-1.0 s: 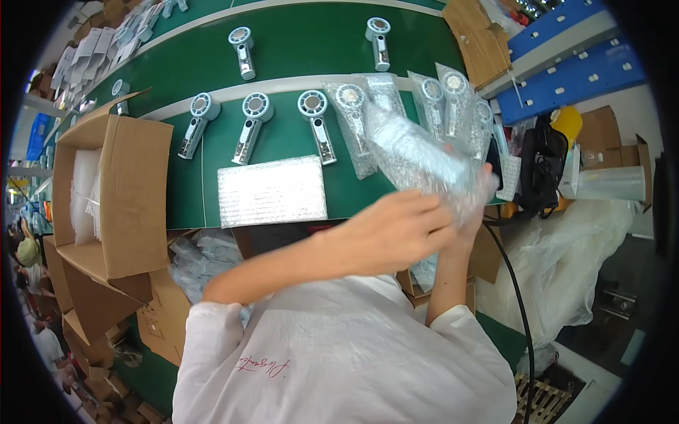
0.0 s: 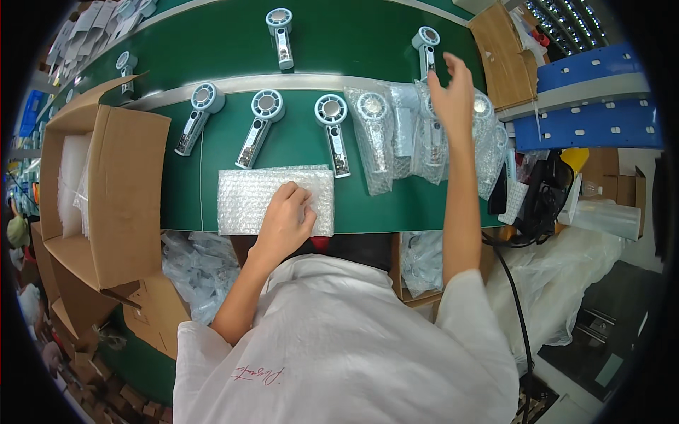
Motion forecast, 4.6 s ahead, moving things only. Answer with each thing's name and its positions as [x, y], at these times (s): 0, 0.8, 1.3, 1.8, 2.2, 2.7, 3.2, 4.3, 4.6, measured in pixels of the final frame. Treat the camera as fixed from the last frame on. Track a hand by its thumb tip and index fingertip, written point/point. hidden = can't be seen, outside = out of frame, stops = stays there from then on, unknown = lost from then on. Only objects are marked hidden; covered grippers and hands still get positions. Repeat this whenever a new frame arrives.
light blue handheld fan: [426, 50] [426, 231] [330, 209] [353, 200] [474, 191] [460, 122] [454, 123] stops
light blue handheld fan: [280, 35] [280, 35] [280, 35] [280, 35] [280, 35] [280, 35] [280, 35] [329, 218] [363, 215]
clear bubble wrap bag: [274, 201] [277, 201] [275, 202] [298, 157] [461, 196] [460, 122] [454, 127] stops
clear bubble wrap bag: hidden hidden hidden [264, 210] [264, 210] [264, 210] [273, 199] [270, 205] [322, 173]
left hand: [310, 210]/[306, 204] [311, 209]/[303, 210] [296, 193]/[289, 201] [341, 199]/[332, 206] [451, 155]/[443, 160] [359, 219]/[352, 211] [310, 209]/[306, 201] [305, 207]/[301, 209] [338, 219]/[337, 223]
right hand: [430, 79]/[444, 62] [422, 243]/[405, 256] [340, 230]/[341, 198] [373, 207]/[370, 182] [498, 198]/[459, 169] [437, 149]/[440, 122] [377, 38]/[388, 30] [352, 226]/[353, 203] [369, 214]/[370, 183]

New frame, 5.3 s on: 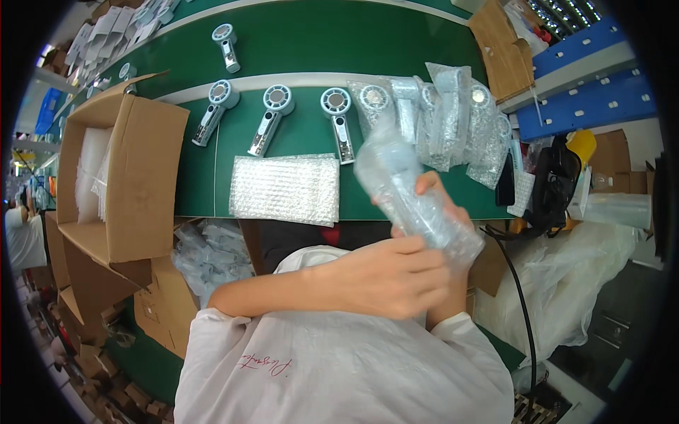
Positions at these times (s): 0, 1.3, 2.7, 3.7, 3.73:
light blue handheld fan: [412, 194] [412, 111] stops
light blue handheld fan: [338, 120] [334, 188] [375, 108] [406, 74] [389, 72]
clear bubble wrap bag: [416, 196] [410, 116] stops
clear bubble wrap bag: [284, 189] [272, 185] [371, 107] [400, 77] [386, 75]
left hand: [424, 270]/[422, 272] [312, 198]/[308, 201] [409, 91]/[406, 81] [405, 66]/[394, 56] [406, 59]/[397, 47]
right hand: [446, 186]/[421, 159] [349, 219]/[355, 181] [387, 167]/[403, 153] [414, 162]/[449, 152] [414, 160]/[453, 150]

